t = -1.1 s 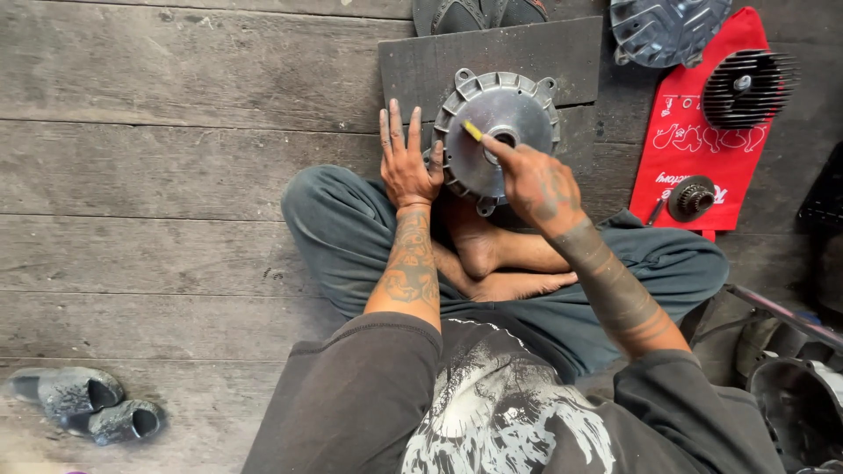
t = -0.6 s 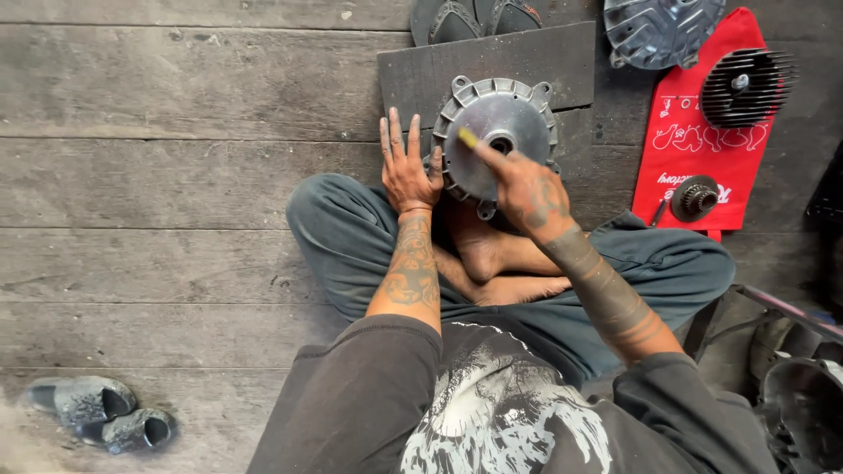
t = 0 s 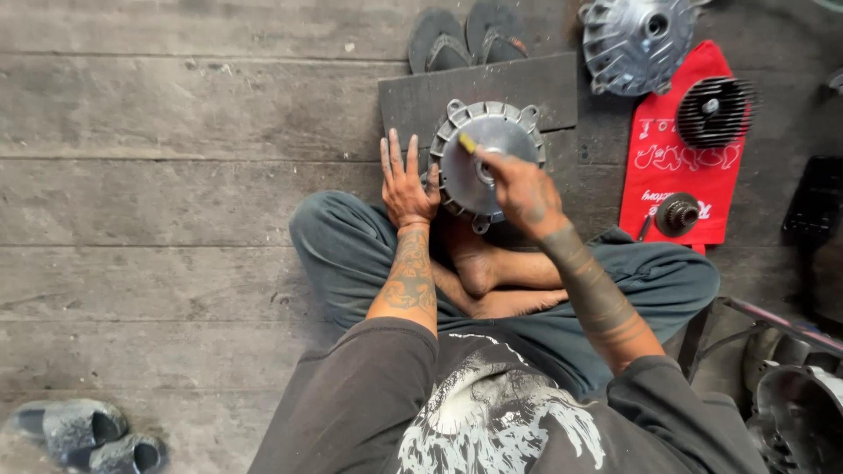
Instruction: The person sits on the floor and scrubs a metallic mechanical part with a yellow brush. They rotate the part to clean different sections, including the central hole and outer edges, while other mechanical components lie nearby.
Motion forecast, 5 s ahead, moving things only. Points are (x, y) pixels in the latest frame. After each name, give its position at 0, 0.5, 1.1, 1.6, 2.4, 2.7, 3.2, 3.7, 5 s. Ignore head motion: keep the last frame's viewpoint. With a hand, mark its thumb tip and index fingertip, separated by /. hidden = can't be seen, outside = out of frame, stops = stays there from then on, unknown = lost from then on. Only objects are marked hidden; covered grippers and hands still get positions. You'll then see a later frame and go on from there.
yellow-handled brush: (482, 154) (592, 209) outside (709, 210) (542, 122) (516, 132) (516, 131) (527, 119) (512, 154)
left hand: (436, 165)/(415, 135) (435, 164)/(413, 143) (433, 150)/(407, 134) (349, 163)/(343, 138) (449, 209)/(435, 141) (439, 213)/(428, 155) (446, 208)/(426, 145) (443, 200)/(433, 146) (441, 200)/(432, 147)
right hand: (495, 168)/(476, 148) (591, 228)/(591, 202) outside (724, 227)/(723, 217) (520, 130)/(528, 125) (501, 151)/(500, 139) (500, 145)/(503, 145) (508, 126)/(514, 125) (492, 161)/(506, 159)

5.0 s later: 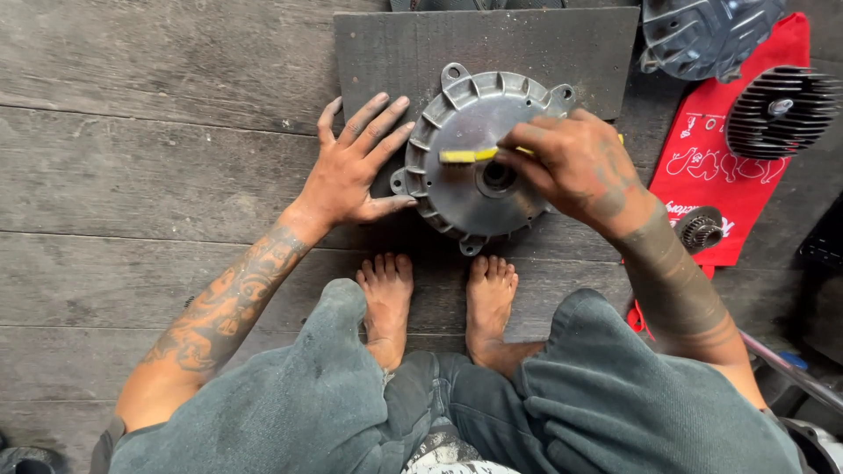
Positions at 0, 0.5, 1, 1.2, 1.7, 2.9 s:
yellow-handled brush: (529, 150) (558, 123) (600, 112) (556, 140) (610, 116) (566, 140)
right hand: (499, 158)/(518, 156) (525, 123)/(540, 119) (576, 117)/(580, 110) (529, 144)/(530, 140) (577, 118)/(586, 116) (556, 151)/(559, 138)

